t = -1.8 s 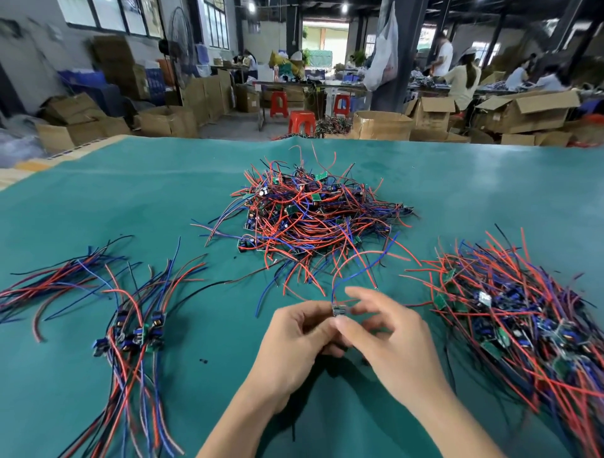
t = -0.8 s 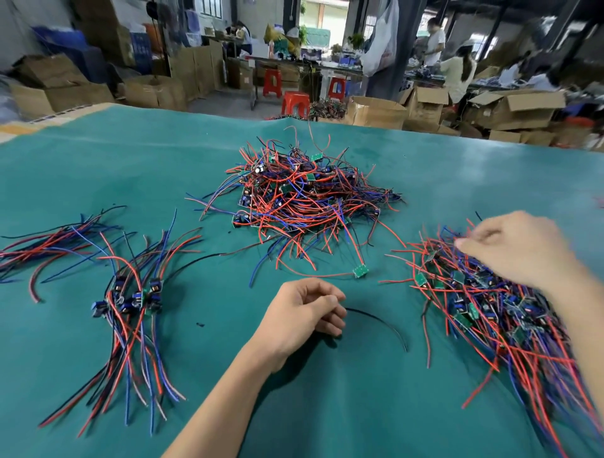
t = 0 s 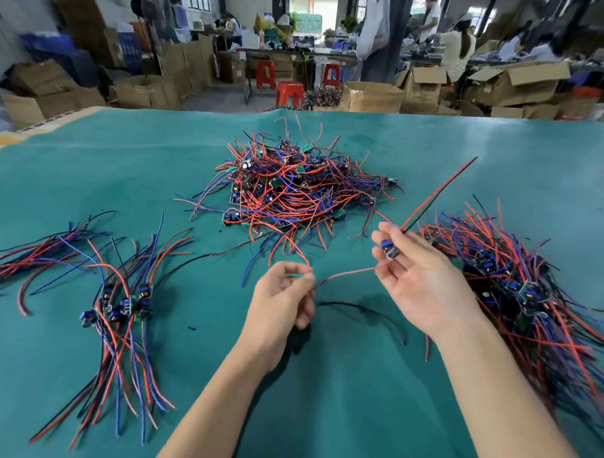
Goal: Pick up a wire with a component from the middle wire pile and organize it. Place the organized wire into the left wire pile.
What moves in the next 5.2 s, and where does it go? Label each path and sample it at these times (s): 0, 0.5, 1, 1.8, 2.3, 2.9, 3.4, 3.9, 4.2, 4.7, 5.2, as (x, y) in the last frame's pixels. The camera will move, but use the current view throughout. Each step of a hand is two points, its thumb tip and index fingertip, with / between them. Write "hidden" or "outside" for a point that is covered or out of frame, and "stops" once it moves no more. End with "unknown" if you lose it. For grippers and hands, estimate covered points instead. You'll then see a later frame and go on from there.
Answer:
small circuit board with wires: (390, 249) (350, 275) (338, 282) (340, 302) (324, 285) (364, 265) (519, 215) hidden hidden hidden hidden
small circuit board with wires: hidden hidden hidden hidden hidden hidden hidden hidden hidden (313, 240) (329, 291)
left hand: (310, 280)/(311, 277) (336, 278)/(346, 292) (335, 278)/(340, 295) (339, 311)/(328, 318) (335, 297)/(340, 292) (346, 307)/(353, 319) (349, 316)/(353, 326) (334, 304)/(344, 305) (320, 297)/(329, 291) (295, 265)/(298, 259) (328, 291)/(334, 282)
right hand: (393, 232)/(385, 226) (350, 260)/(340, 252) (331, 269)/(332, 262) (412, 240)/(407, 240) (317, 279)/(319, 275) (360, 251)/(366, 247) (505, 201)/(514, 193) (415, 246)/(412, 239) (278, 238)/(285, 236) (349, 258)/(356, 267) (332, 279)/(336, 279)

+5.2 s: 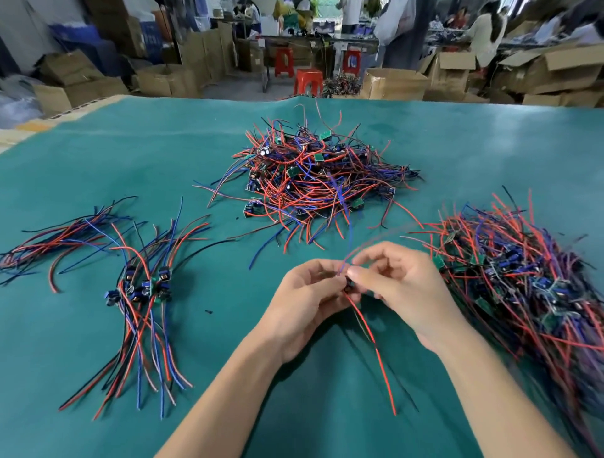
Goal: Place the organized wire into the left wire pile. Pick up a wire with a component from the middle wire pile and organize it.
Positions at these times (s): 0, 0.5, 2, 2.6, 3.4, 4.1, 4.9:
small circuit board with wires: (346, 281) (356, 289) (347, 267) (371, 254) (529, 226) hidden hidden
small circuit board with wires: (254, 209) (254, 209) (254, 209) (254, 209) (254, 209) (251, 210) (331, 265)
left hand: (345, 281)/(352, 272) (359, 285)/(361, 294) (345, 275)/(353, 279) (351, 284)/(361, 299) (347, 297)/(356, 297) (333, 301)/(352, 302) (326, 264)/(330, 262)
right hand: (349, 270)/(353, 270) (352, 270)/(351, 275) (488, 234)/(481, 238) (361, 257)/(360, 255) (528, 226)/(518, 219) (265, 213)/(255, 207) (351, 272)/(343, 271)

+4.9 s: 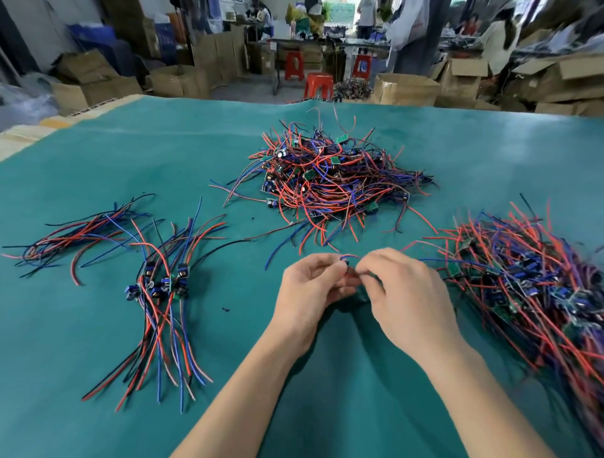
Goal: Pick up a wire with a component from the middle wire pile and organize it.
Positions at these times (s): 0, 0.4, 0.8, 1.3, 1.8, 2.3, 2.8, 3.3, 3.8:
small circuit board with wires: (347, 267) (343, 263) (362, 279) (364, 283) (376, 301) (352, 270) (381, 253) (578, 201) hidden
left hand: (342, 266)/(345, 265) (339, 262)/(348, 259) (357, 276)/(372, 285) (364, 270)/(377, 298) (379, 288)/(387, 319) (347, 270)/(368, 277) (366, 282)/(379, 303) (366, 285)/(379, 299) (361, 288)/(373, 289)
right hand: (367, 275)/(359, 274) (392, 243)/(394, 230) (374, 274)/(368, 257) (372, 264)/(370, 269) (429, 241)/(436, 244) (368, 252)/(365, 261) (372, 259)/(377, 253) (571, 190)/(574, 197) (390, 221)/(373, 213)

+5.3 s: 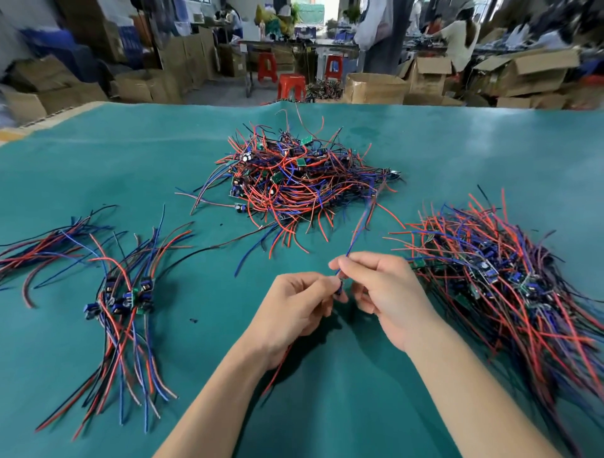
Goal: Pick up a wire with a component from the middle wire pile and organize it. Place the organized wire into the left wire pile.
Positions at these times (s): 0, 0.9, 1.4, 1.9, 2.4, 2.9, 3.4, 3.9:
small circuit board with wires: (340, 281) (333, 274) (344, 261) (408, 225) (547, 193) hidden hidden hidden
left hand: (340, 278)/(343, 302) (325, 283)/(344, 281) (339, 285)/(349, 297) (353, 304)/(361, 316) (343, 299)/(353, 304) (336, 295)/(348, 296) (332, 295)/(345, 296) (318, 281)/(325, 269)
right hand: (341, 262)/(332, 267) (359, 245)/(351, 259) (336, 268)/(343, 264) (406, 223)/(409, 222) (549, 197)/(542, 191) (347, 221)/(349, 219) (277, 200)/(271, 184) (307, 210)/(311, 202)

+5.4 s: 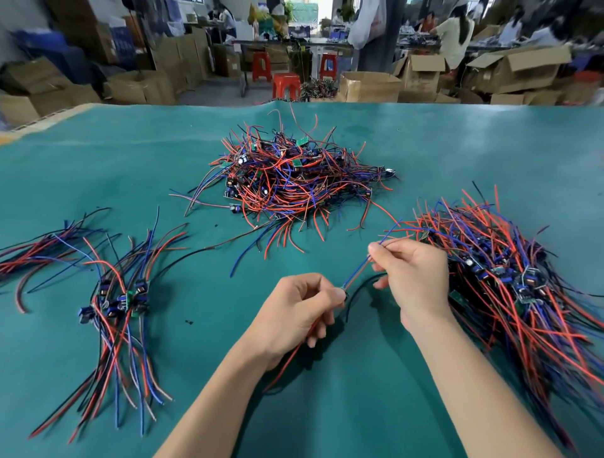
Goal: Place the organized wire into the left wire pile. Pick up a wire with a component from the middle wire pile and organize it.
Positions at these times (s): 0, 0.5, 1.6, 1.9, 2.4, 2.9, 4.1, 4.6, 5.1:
small circuit board with wires: (340, 293) (315, 266) (497, 195) hidden hidden hidden hidden hidden hidden
small circuit board with wires: hidden hidden hidden hidden hidden (320, 191) (342, 271) (337, 279) (339, 284)
left hand: (343, 294)/(332, 310) (316, 276)/(323, 273) (336, 297)/(343, 303) (329, 289)/(333, 287) (325, 290)/(329, 284) (315, 280)/(320, 273) (327, 288)/(337, 276) (341, 279)/(343, 300) (350, 287)/(352, 315)
right hand: (372, 246)/(373, 256) (403, 233)/(393, 235) (503, 172)/(488, 184) (479, 249)/(501, 249) (299, 208)/(311, 209) (324, 198)/(328, 207) (338, 266)/(338, 272) (337, 272)/(331, 275) (344, 266)/(348, 267)

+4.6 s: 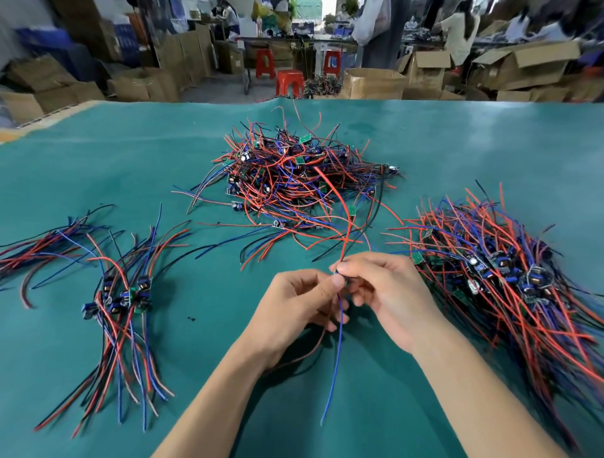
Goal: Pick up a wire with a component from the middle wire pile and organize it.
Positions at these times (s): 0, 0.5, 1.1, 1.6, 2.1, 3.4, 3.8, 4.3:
small circuit board with wires: (339, 277) (341, 282) (363, 263) (344, 249) (337, 274) (497, 273) stops
small circuit board with wires: (351, 212) (351, 212) (351, 212) (351, 212) (351, 212) (351, 212) (345, 203) (477, 160)
left hand: (343, 277)/(344, 298) (351, 285)/(354, 313) (346, 289)/(355, 306) (327, 278)/(344, 281) (338, 281)/(345, 299) (333, 291)/(344, 292) (333, 290)/(343, 290) (327, 287)/(338, 280)
right hand: (339, 270)/(333, 273) (346, 264)/(350, 265) (457, 212)/(457, 214) (393, 231)/(389, 243) (331, 261)/(335, 276) (408, 209)/(427, 200) (341, 213)/(345, 199) (475, 164)/(489, 147)

